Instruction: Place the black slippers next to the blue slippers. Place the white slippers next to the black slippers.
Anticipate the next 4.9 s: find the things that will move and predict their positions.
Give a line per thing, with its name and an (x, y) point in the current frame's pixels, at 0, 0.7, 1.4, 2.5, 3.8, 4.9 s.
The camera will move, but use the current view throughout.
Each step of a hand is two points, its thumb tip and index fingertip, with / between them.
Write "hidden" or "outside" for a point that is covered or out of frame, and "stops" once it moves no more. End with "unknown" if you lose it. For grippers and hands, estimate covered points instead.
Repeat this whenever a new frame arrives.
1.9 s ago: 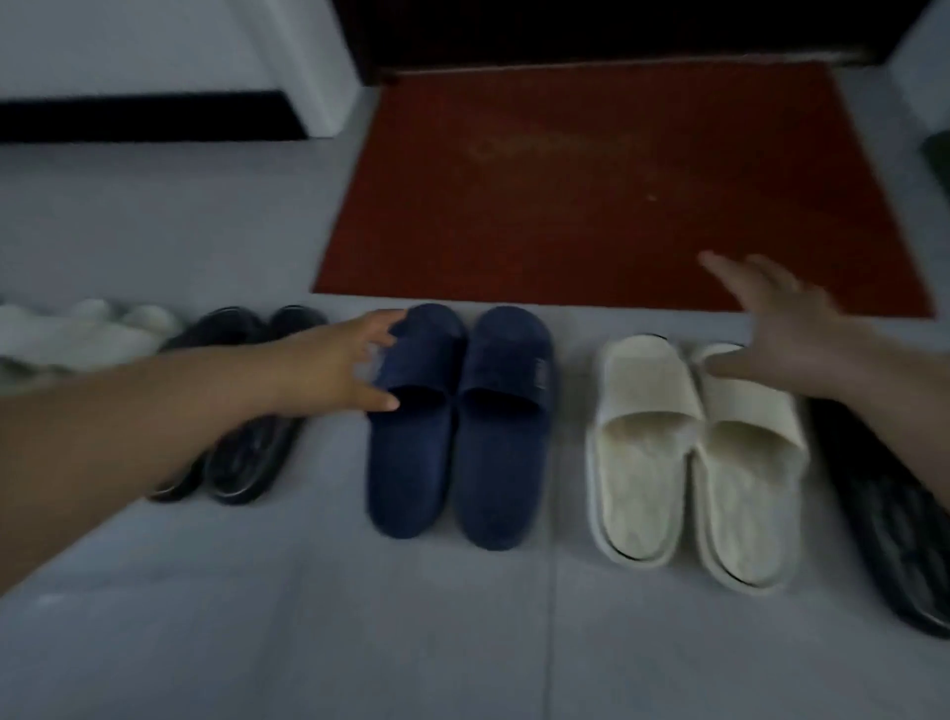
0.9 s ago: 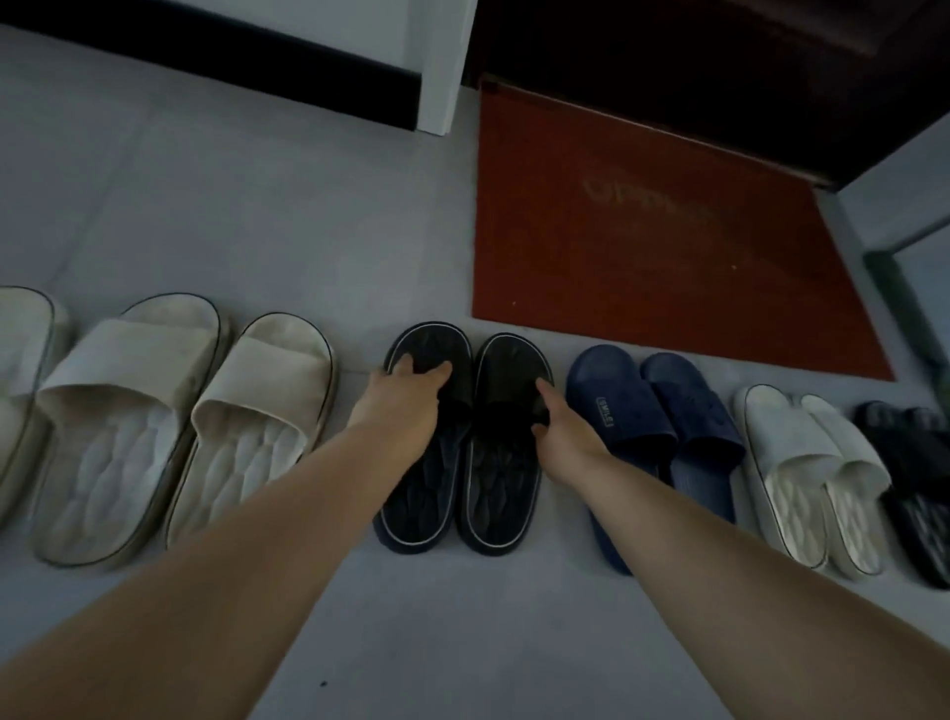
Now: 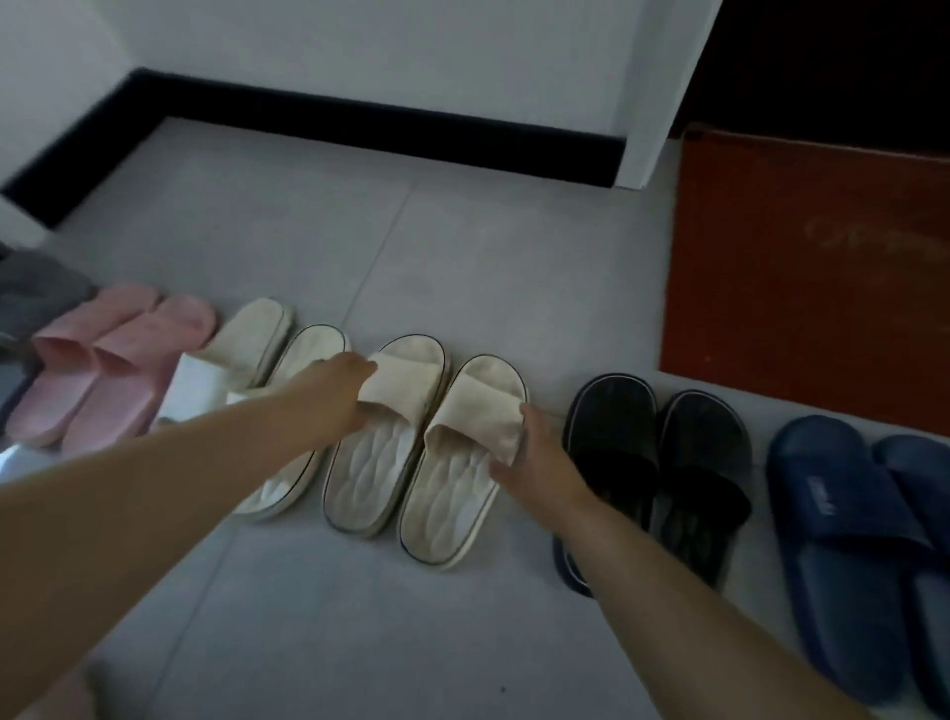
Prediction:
pair of cream white slippers: (425, 448) (432, 444) (448, 442) (487, 433) stops
pair of white slippers: (260, 401) (260, 401) (260, 401) (221, 393) (242, 458) (265, 393)
left hand: (376, 413)/(372, 364) (357, 413)/(389, 353) (372, 395)/(403, 353) (190, 420)/(225, 353) (218, 436)/(233, 375) (129, 314)/(175, 258)
right hand: (490, 458)/(514, 403) (482, 479)/(501, 427) (519, 452)/(531, 413) (210, 467)/(238, 371) (291, 467)/(331, 423) (315, 401)/(342, 368)

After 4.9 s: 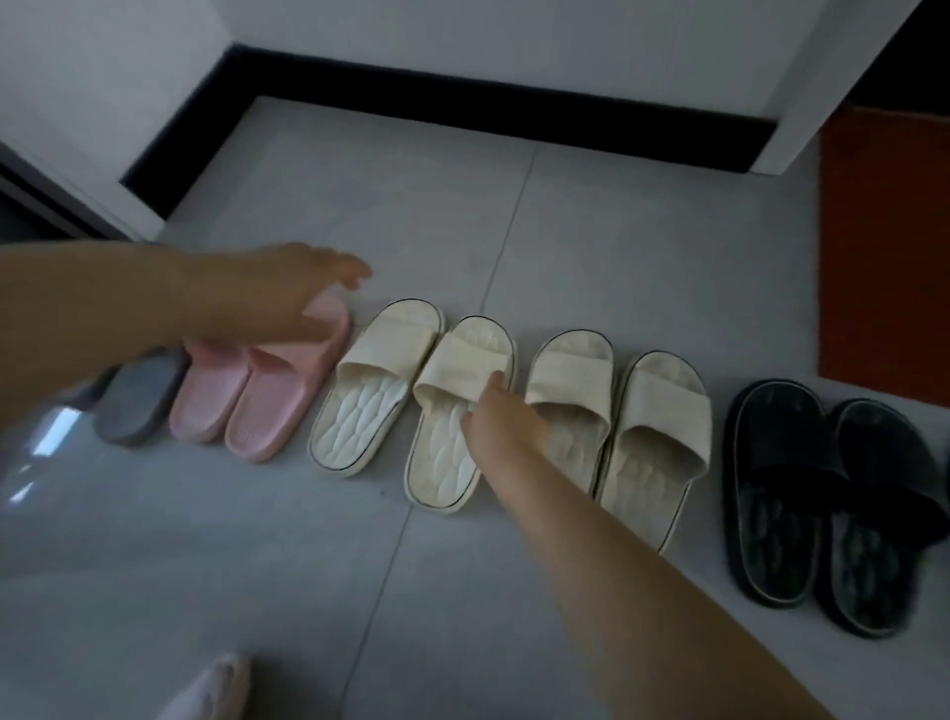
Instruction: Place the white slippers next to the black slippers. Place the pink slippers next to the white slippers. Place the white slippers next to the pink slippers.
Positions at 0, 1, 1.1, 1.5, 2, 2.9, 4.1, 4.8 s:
pair of pink slippers: (255, 383) (255, 383) (253, 369) (295, 386) (295, 383) (270, 373) (256, 368) (256, 368)
pair of gray slippers: (131, 393) (131, 393) (148, 348) (156, 351) (145, 342) (135, 304) stops
left hand: (334, 329)/(367, 268) (102, 333)/(95, 274) (110, 324)/(100, 255) (127, 343)/(147, 265) (130, 325)/(144, 266) (234, 349)/(265, 298) (365, 370)/(389, 316) (401, 340)/(438, 272)
right hand: (483, 410)/(500, 374) (144, 336)/(153, 297) (164, 333)/(169, 287) (257, 343)/(247, 295) (261, 347)/(257, 295) (287, 369)/(319, 302) (483, 413)/(490, 359) (528, 441)/(554, 357)

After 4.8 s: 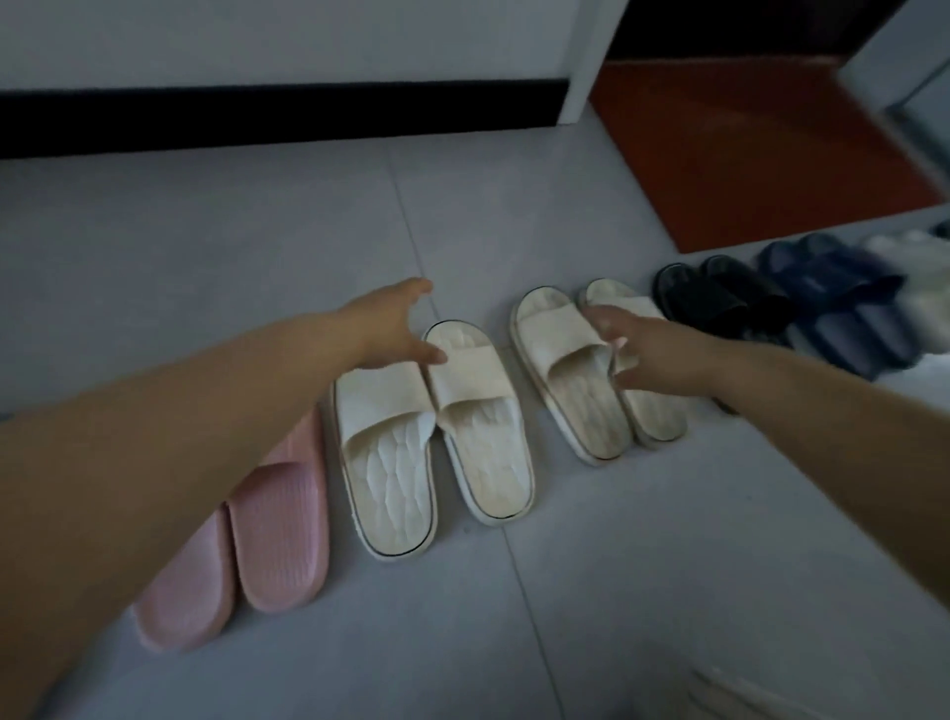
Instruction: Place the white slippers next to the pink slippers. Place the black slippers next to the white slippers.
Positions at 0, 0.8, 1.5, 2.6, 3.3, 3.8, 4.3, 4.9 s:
pair of black slippers: (723, 307) (723, 307) (723, 307) (728, 347) (706, 341) stops
pair of cream white slippers: (598, 367) (575, 380) (586, 391) (611, 365) (611, 365) (611, 365) (611, 365) hidden
pair of blue slippers: (836, 301) (836, 301) (836, 301) (836, 301) (836, 301) (861, 304) (858, 314) (861, 299)
left hand: (446, 358)/(430, 280) (582, 351)/(553, 302) (590, 368)/(571, 324) (711, 331)/(691, 291) (792, 273)/(758, 242) (857, 311)/(827, 258) (843, 310)/(815, 272) outside/(929, 237)
right hand: (610, 383)/(583, 306) (668, 347)/(626, 288) (675, 353)/(636, 299) (801, 316)/(782, 267) outside/(941, 287) (915, 288)/(892, 236) (905, 300)/(871, 253) outside

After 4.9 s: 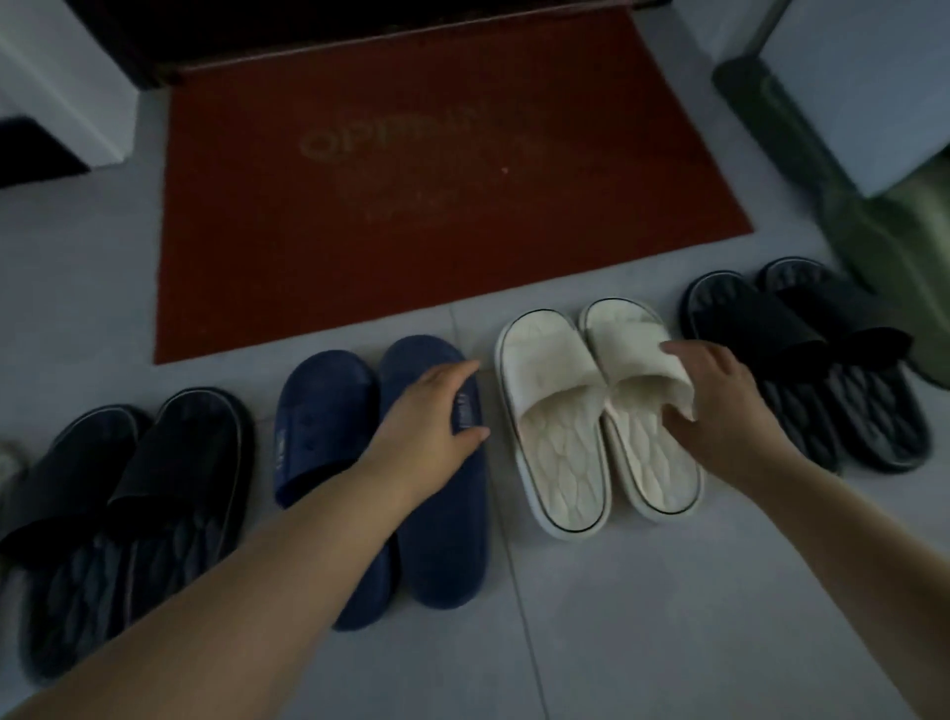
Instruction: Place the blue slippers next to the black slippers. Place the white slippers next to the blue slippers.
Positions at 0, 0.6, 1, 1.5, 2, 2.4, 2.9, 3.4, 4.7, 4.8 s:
pair of black slippers: (805, 361) (805, 361) (805, 361) (799, 370) (787, 338) (792, 344) (805, 344) (805, 344) (796, 352) (801, 351)
left hand: (487, 422)/(476, 349) (557, 375)/(543, 332) (568, 386)/(550, 328) (631, 464)/(644, 365) (632, 451)/(627, 345) (625, 448)/(640, 332) (544, 395)/(540, 326) (541, 372)/(529, 326) (542, 430)/(532, 345) (542, 428)/(532, 343)
right hand: (664, 412)/(661, 348) (688, 361)/(682, 338) (726, 392)/(740, 331) (819, 355)/(892, 314) (819, 318)/(885, 276) (829, 337)/(882, 287) (693, 373)/(689, 325) (698, 367)/(690, 317) (835, 335)/(833, 287) (792, 345)/(807, 282)

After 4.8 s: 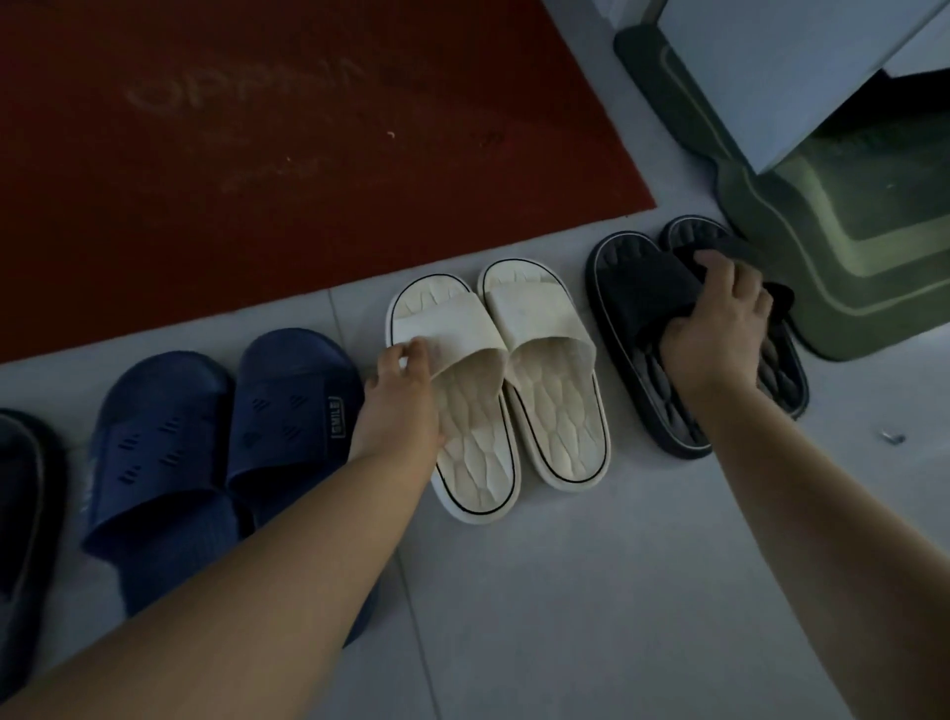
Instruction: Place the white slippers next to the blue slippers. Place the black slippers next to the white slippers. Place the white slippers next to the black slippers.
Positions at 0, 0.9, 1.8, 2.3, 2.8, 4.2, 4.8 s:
pair of black slippers: (27, 534) (27, 534) (27, 534) (27, 534) (9, 554) outside outside
pair of black slippers: (698, 330) (665, 333) stops
left hand: (437, 429)/(421, 333) (419, 419)/(422, 389) (135, 475)/(127, 395) outside outside outside outside
right hand: (690, 323)/(702, 256) (551, 373)/(529, 294) (337, 434)/(309, 344) outside outside outside outside

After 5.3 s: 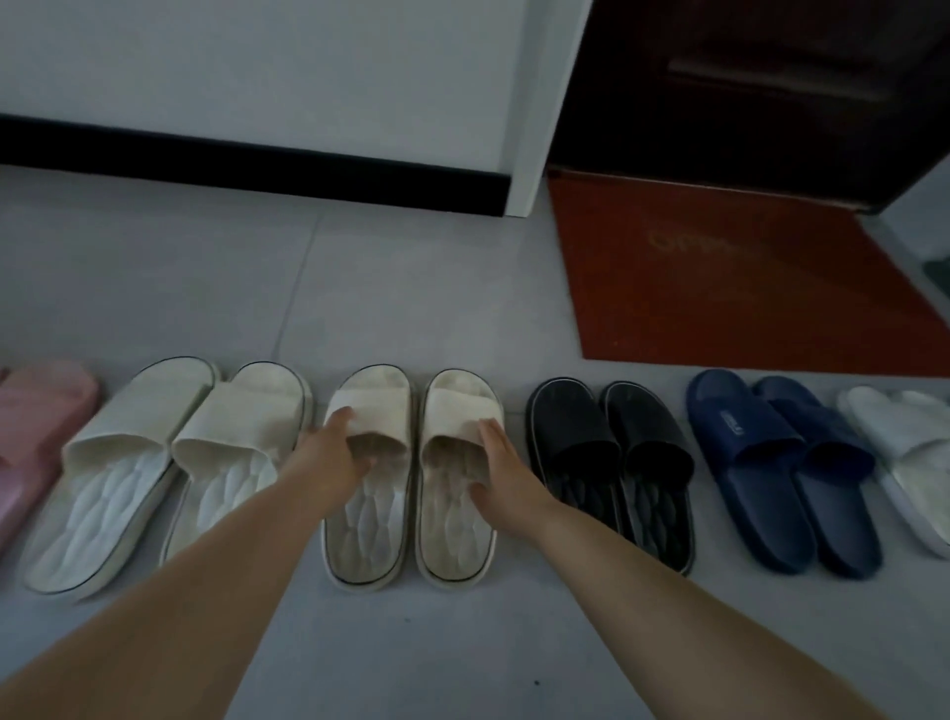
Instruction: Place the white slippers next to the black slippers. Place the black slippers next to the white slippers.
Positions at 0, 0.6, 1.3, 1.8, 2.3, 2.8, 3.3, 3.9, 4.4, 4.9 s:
pair of black slippers: (612, 463) (612, 463) (612, 463) (612, 463) (612, 463) (612, 463) (612, 463) (606, 475) (616, 478) (638, 479)
pair of cream white slippers: (413, 475) (412, 475) (414, 472) (418, 472) (410, 463) (410, 463) (410, 463) (420, 467) (434, 465) (465, 429)
pair of white slippers: (171, 468) (171, 468) (171, 468) (171, 468) (194, 472) (238, 462) (209, 430) stops
left hand: (371, 452)/(348, 408) (382, 456)/(345, 408) (333, 461)/(330, 406) (341, 458)/(346, 403) (117, 481)/(116, 459) (186, 484)/(180, 437) (388, 398)/(350, 349) (443, 414)/(402, 380) (463, 410)/(416, 378) (676, 446)/(664, 373)
right hand: (471, 482)/(482, 418) (480, 486)/(485, 421) (488, 487)/(486, 415) (493, 486)/(490, 417) (272, 506)/(240, 438) (263, 503)/(265, 424) (551, 478)/(560, 431) (623, 458)/(587, 401) (630, 461)/(600, 405) (850, 461)/(807, 393)

